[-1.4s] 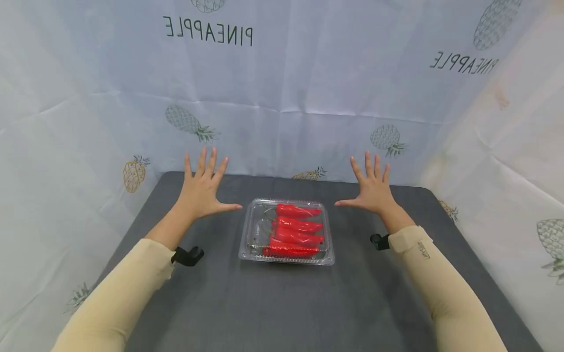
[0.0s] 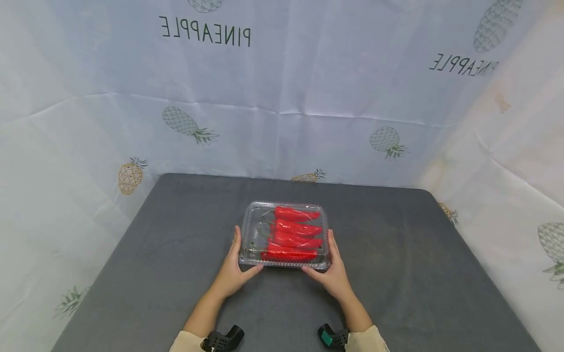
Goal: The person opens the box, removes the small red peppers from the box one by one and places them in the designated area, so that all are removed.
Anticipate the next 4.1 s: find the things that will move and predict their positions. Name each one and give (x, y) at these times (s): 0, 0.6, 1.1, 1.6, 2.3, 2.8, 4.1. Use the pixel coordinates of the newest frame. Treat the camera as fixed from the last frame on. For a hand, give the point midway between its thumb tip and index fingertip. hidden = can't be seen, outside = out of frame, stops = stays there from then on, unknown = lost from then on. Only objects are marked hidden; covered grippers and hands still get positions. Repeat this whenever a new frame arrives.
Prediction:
left hand: (248, 248) (248, 248) (243, 248) (242, 245) (244, 203) (251, 209) (243, 242)
right hand: (318, 250) (320, 251) (325, 253) (326, 251) (327, 196) (316, 205) (305, 209)

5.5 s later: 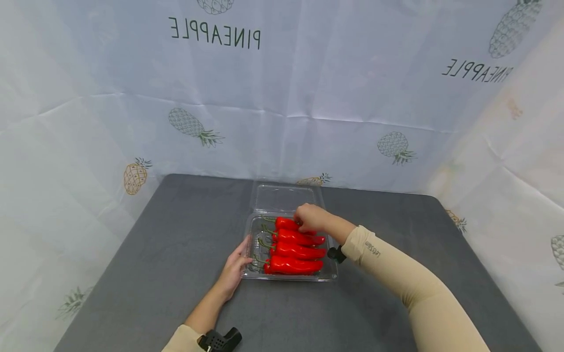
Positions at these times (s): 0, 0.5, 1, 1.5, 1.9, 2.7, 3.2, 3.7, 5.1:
small red pepper: (291, 225) (291, 225) (292, 225) (292, 225) (293, 225) (294, 223) (293, 222) (296, 215) (338, 198)
right hand: (297, 231) (298, 233) (300, 232) (301, 232) (301, 230) (298, 224) (295, 222) (298, 213) (343, 198)

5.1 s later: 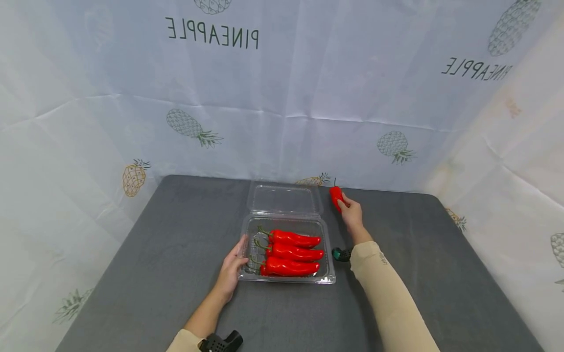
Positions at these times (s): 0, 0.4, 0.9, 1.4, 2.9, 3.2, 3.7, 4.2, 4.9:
right hand: (343, 197) (338, 200) (337, 201) (339, 202) (322, 202) (313, 210) (296, 228) (292, 238) (291, 241)

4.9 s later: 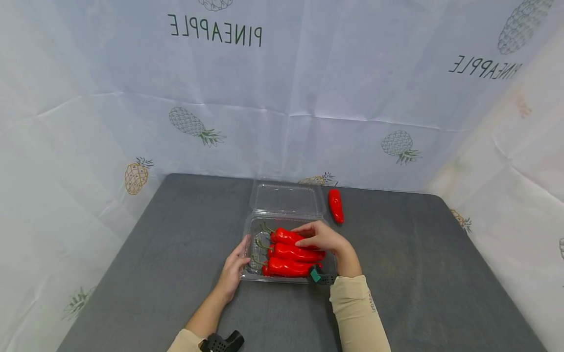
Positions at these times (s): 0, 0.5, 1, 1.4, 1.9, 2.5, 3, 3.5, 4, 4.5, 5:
small red pepper: (293, 238) (292, 236) (293, 237) (300, 225) (318, 213) (346, 200) (354, 196) (355, 200) stops
right hand: (294, 241) (294, 239) (294, 235) (301, 223) (322, 209) (351, 196) (361, 194) (362, 197) (360, 201) (361, 203) (367, 203)

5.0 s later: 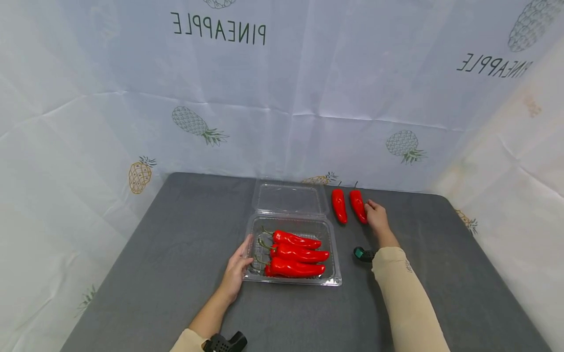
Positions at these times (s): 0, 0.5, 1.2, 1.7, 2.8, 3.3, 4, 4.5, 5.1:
right hand: (371, 203) (373, 199) (364, 195) (347, 198) (316, 217) (300, 238) (296, 255) (295, 257) (295, 249)

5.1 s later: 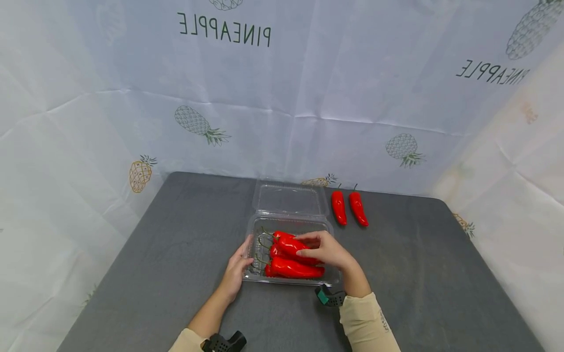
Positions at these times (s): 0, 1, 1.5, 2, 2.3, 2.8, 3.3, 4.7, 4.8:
small red pepper: (298, 248) (316, 235) (334, 227) (349, 221) (361, 216) (375, 205) (378, 204) (374, 208) (374, 209)
right hand: (296, 250) (316, 229) (336, 222) (354, 215) (366, 210) (382, 202) (386, 201) (383, 207) (385, 205)

